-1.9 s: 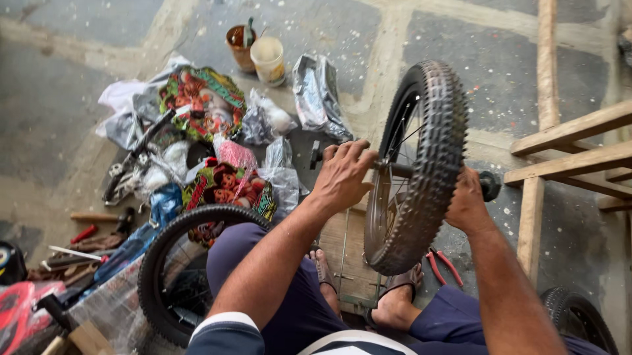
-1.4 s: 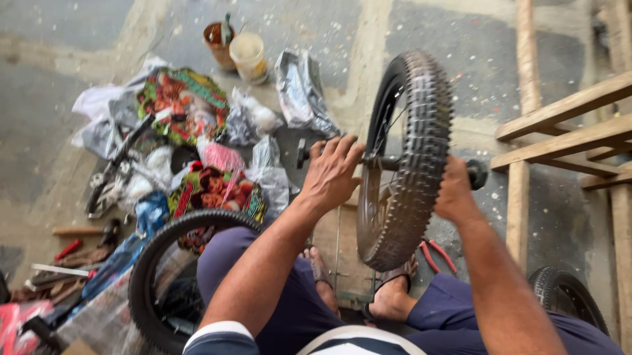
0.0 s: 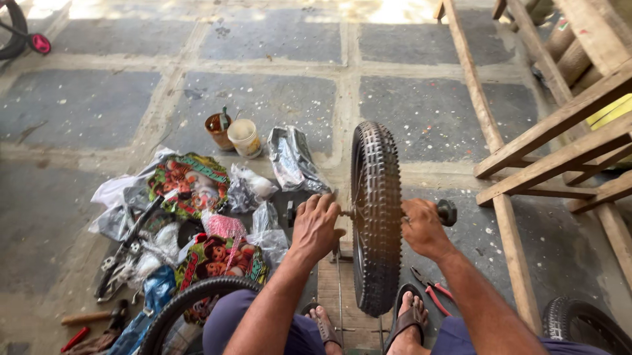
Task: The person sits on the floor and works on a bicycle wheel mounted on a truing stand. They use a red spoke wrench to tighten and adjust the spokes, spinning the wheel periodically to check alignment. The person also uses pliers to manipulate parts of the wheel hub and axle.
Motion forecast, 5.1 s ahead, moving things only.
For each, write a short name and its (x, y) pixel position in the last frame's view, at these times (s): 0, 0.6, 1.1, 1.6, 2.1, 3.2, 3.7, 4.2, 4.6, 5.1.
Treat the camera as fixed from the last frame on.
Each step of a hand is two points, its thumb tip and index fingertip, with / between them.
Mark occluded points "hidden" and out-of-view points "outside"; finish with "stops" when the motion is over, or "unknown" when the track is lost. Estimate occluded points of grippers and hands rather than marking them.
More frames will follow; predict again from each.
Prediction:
black bicycle wheel with knobby tire: (376, 217) (377, 217) (381, 205) (383, 205) (378, 202) (335, 216) (384, 199) (389, 205) (371, 207) (371, 207)
pliers with pinkish-red handles: (433, 290) (433, 290) (433, 290) (433, 290) (433, 290) (433, 290) (430, 294) (414, 301) (388, 313) (273, 305)
left hand: (342, 232)/(335, 208) (340, 229)/(338, 201) (337, 217)/(334, 201) (341, 232)/(333, 201) (342, 215)/(341, 199) (323, 210)/(324, 201) (349, 211)/(346, 180) (351, 236)/(348, 218) (409, 335)/(408, 330) (314, 325)/(312, 324)
right hand: (395, 213)/(392, 212) (398, 220)/(397, 218) (396, 221)/(395, 213) (389, 221)/(391, 212) (386, 213)/(393, 212) (453, 257)/(472, 247) (417, 270)/(437, 266) (437, 273)/(437, 266) (439, 333)/(437, 301) (520, 319)/(526, 317)

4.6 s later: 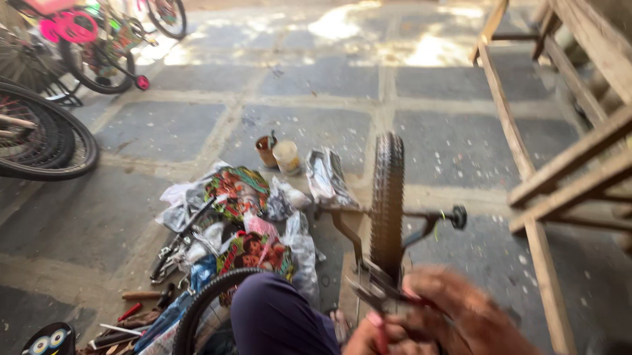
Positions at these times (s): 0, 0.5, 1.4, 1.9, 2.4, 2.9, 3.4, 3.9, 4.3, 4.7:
pliers with pinkish-red handles: (383, 308) (273, 287) (330, 274) (339, 254) (356, 274) (356, 259) (356, 257) (353, 271) stops
red adjustable pipe pliers with dark grips: hidden outside hidden hidden (414, 299) (411, 311) (404, 296) (407, 265) (404, 256) (401, 252)
left hand: (403, 334)/(403, 329) (314, 308)/(313, 309) (345, 306)/(351, 286) (333, 284)/(337, 275) (349, 301)/(353, 291) (349, 284)/(354, 280) (352, 275)/(336, 252) (363, 280)/(367, 266) (363, 279)/(369, 259) (363, 282)/(372, 267)
right hand: (420, 314)/(418, 281) outside (485, 335)/(494, 338) (518, 283)/(520, 288) (436, 302)/(433, 309) (428, 312)/(426, 322) (426, 322)/(421, 325) (404, 299)/(402, 285) (394, 287)/(397, 261) (386, 280)/(397, 247)

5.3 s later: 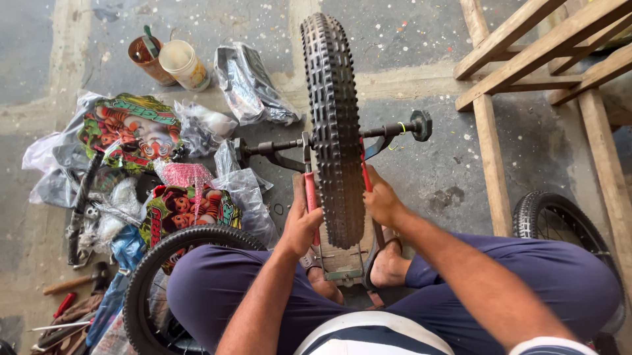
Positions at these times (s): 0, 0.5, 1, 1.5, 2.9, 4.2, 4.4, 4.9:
black bicycle wheel with knobby tire: (333, 132) (333, 132) (333, 132) (333, 132) (347, 136) (344, 127) (341, 123) (334, 126)
pliers with pinkish-red handles: (310, 184) (312, 189) (309, 189) (307, 189) (423, 250) (412, 260) (426, 243) (418, 194)
red adjustable pipe pliers with dark grips: (368, 184) (379, 229) (382, 231) (385, 234) (462, 217) (445, 232) (459, 217) (405, 191)
left hand: (324, 208)/(313, 176) (329, 215)/(311, 175) (328, 215)/(309, 175) (326, 215)/(303, 175) (372, 199)/(336, 160) (312, 126)/(322, 85) (305, 201)/(326, 188) (326, 245)/(313, 214)
right hand: (360, 193)/(353, 170) (363, 197)/(355, 182) (355, 177)/(346, 174) (361, 200)/(355, 201) (431, 228)/(426, 225) (408, 256)/(403, 253) (420, 234)/(417, 236) (415, 204)/(410, 185)

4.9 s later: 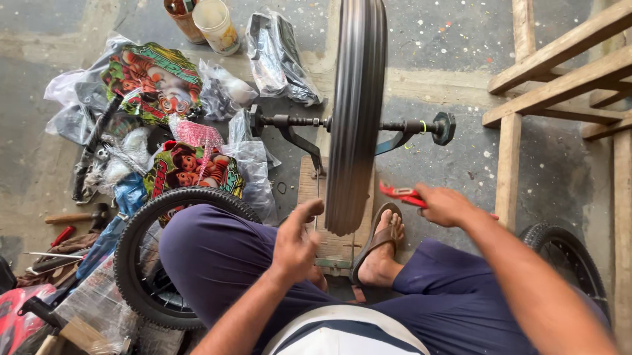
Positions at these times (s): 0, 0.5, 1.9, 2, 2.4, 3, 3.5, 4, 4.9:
pliers with pinkish-red handles: (427, 204) (413, 216) stops
left hand: (323, 232)/(317, 200) (351, 242)/(334, 204) (287, 176)/(308, 182) (288, 180)/(310, 186) (309, 225)/(323, 200) (308, 78)/(317, 56) (299, 179)/(322, 186) (328, 168)/(343, 167) (326, 36)/(342, 43)
right hand: (422, 213)/(421, 194) (415, 215)/(419, 198) (374, 131)/(377, 122) (373, 130)/(378, 122) (372, 129)/(377, 120) (373, 130)/(377, 123) (390, 133)/(388, 124) (392, 132)/(387, 121) (382, 133)/(386, 127)

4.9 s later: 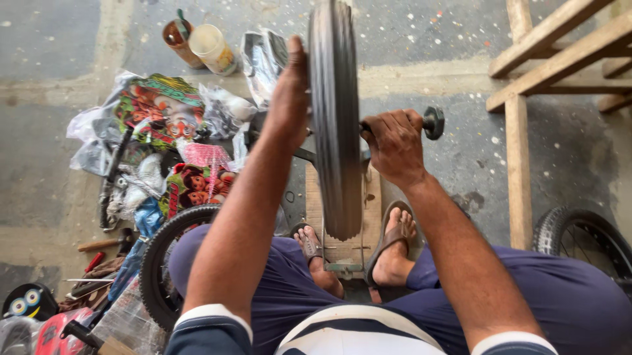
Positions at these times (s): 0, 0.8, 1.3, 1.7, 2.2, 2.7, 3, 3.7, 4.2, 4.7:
black bicycle wheel with knobby tire: (334, 120) (350, 132) (349, 133) (347, 135) (347, 143) (348, 144) (352, 148) (358, 146) (357, 148) (368, 139)
left hand: (289, 48)/(313, 52) (320, 174)/(328, 179) (301, 207)/(318, 211) (315, 237)/(321, 231) (356, 259)/(332, 216) (360, 255)/(341, 216) (315, 155)/(326, 150) (305, 200)/(317, 199) (339, 255)/(332, 216) (339, 260)/(326, 223)
right hand: (363, 132)/(365, 125) (373, 136)/(374, 129) (372, 138)/(376, 130) (369, 140)/(377, 132) (371, 140)/(376, 132) (376, 142)/(376, 132) (377, 142)/(379, 136) (377, 143)/(381, 137) (361, 161)/(378, 152) (363, 159)/(369, 150)

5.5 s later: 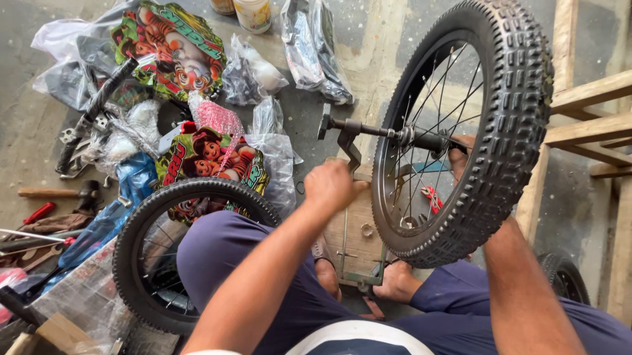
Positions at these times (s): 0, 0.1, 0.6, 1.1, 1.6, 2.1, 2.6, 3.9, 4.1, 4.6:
black bicycle wheel with knobby tire: (460, 135) (458, 134) (458, 141) (457, 144) (443, 139) (458, 144) (449, 144) (444, 142) (441, 140) (457, 147)
left hand: (365, 188)/(342, 174) (367, 177)/(341, 161) (378, 163)/(359, 153) (378, 159)/(356, 145) stops
right hand: (451, 154)/(456, 141) (477, 155)/(477, 138) (412, 243)/(432, 214) (441, 227)/(455, 206) (410, 252)/(433, 216) (391, 250)/(393, 232) (487, 224)/(492, 203) (501, 222)/(507, 195) (428, 249)/(450, 214) (393, 247)/(401, 222)

